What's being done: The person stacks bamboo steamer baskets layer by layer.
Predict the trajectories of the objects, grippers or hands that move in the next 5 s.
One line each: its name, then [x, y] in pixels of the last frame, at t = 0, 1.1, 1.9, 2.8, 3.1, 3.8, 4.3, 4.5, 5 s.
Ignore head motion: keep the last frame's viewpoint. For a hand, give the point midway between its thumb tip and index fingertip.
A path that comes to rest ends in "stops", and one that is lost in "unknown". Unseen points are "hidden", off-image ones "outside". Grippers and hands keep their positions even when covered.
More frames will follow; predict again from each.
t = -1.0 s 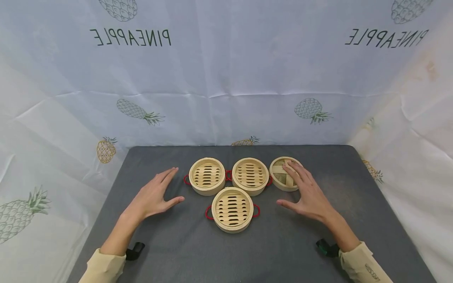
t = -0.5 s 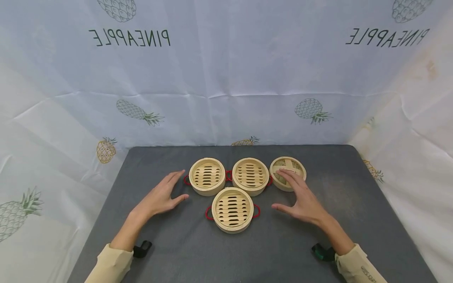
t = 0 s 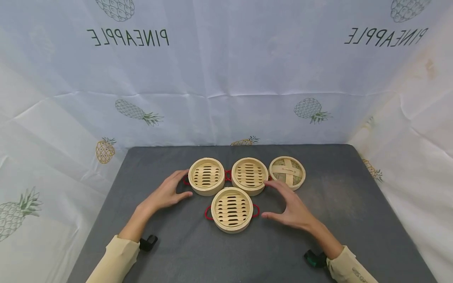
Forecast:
bamboo steamer basket with red handles: [232, 210] [232, 210] [232, 211] [231, 212] [233, 210] [227, 196] [226, 188] [225, 187] [222, 182]
right hand: [264, 201] [244, 211] [237, 214] [235, 213] [237, 212] [232, 198] [230, 189] [229, 188] [226, 182]

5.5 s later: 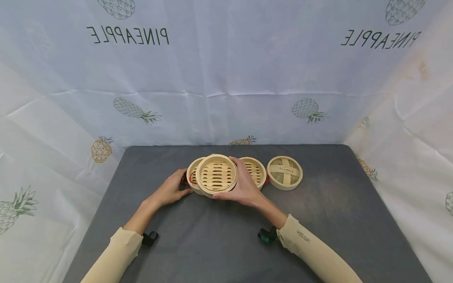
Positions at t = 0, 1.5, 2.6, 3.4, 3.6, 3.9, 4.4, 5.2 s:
bamboo steamer basket with red handles: [217, 175] [209, 168] [206, 166] [203, 168] stops
right hand: [221, 176] [214, 168] [210, 165] [207, 167] stops

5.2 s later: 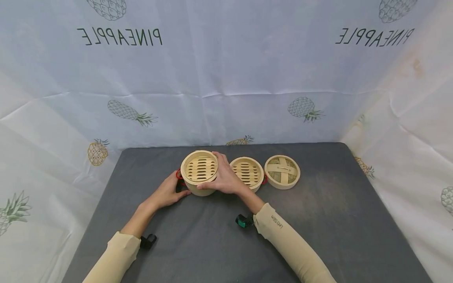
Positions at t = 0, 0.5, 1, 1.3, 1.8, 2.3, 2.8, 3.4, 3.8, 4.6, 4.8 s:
right hand: [203, 169] [204, 169] [204, 169] [204, 168] [212, 166] [226, 167] [240, 171] [245, 175] [245, 175] [247, 180] [247, 181]

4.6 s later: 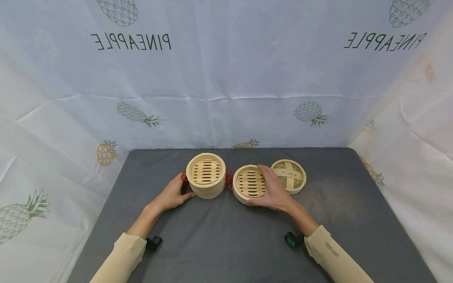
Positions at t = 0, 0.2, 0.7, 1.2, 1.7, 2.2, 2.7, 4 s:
bamboo steamer basket with red handles: [251, 184] [250, 185] [251, 186] [250, 185] [249, 182] [247, 177] [245, 173] [233, 168]
right hand: [252, 184] [252, 185] [252, 187] [251, 186] [250, 183] [250, 178] [247, 175] [235, 168]

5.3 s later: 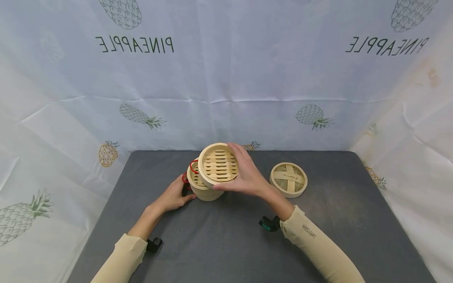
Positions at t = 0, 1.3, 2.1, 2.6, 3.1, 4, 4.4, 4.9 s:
bamboo steamer basket with red handles: [219, 165] [208, 165] [205, 164] stops
right hand: [220, 165] [209, 165] [205, 164] stops

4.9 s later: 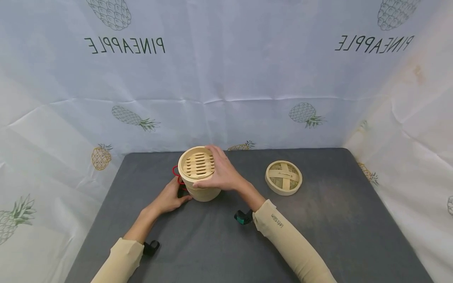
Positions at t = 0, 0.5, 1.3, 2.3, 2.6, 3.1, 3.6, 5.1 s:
right hand: [198, 166] [198, 166] [199, 166] [201, 163] [203, 165] [208, 165] [220, 166] [259, 169]

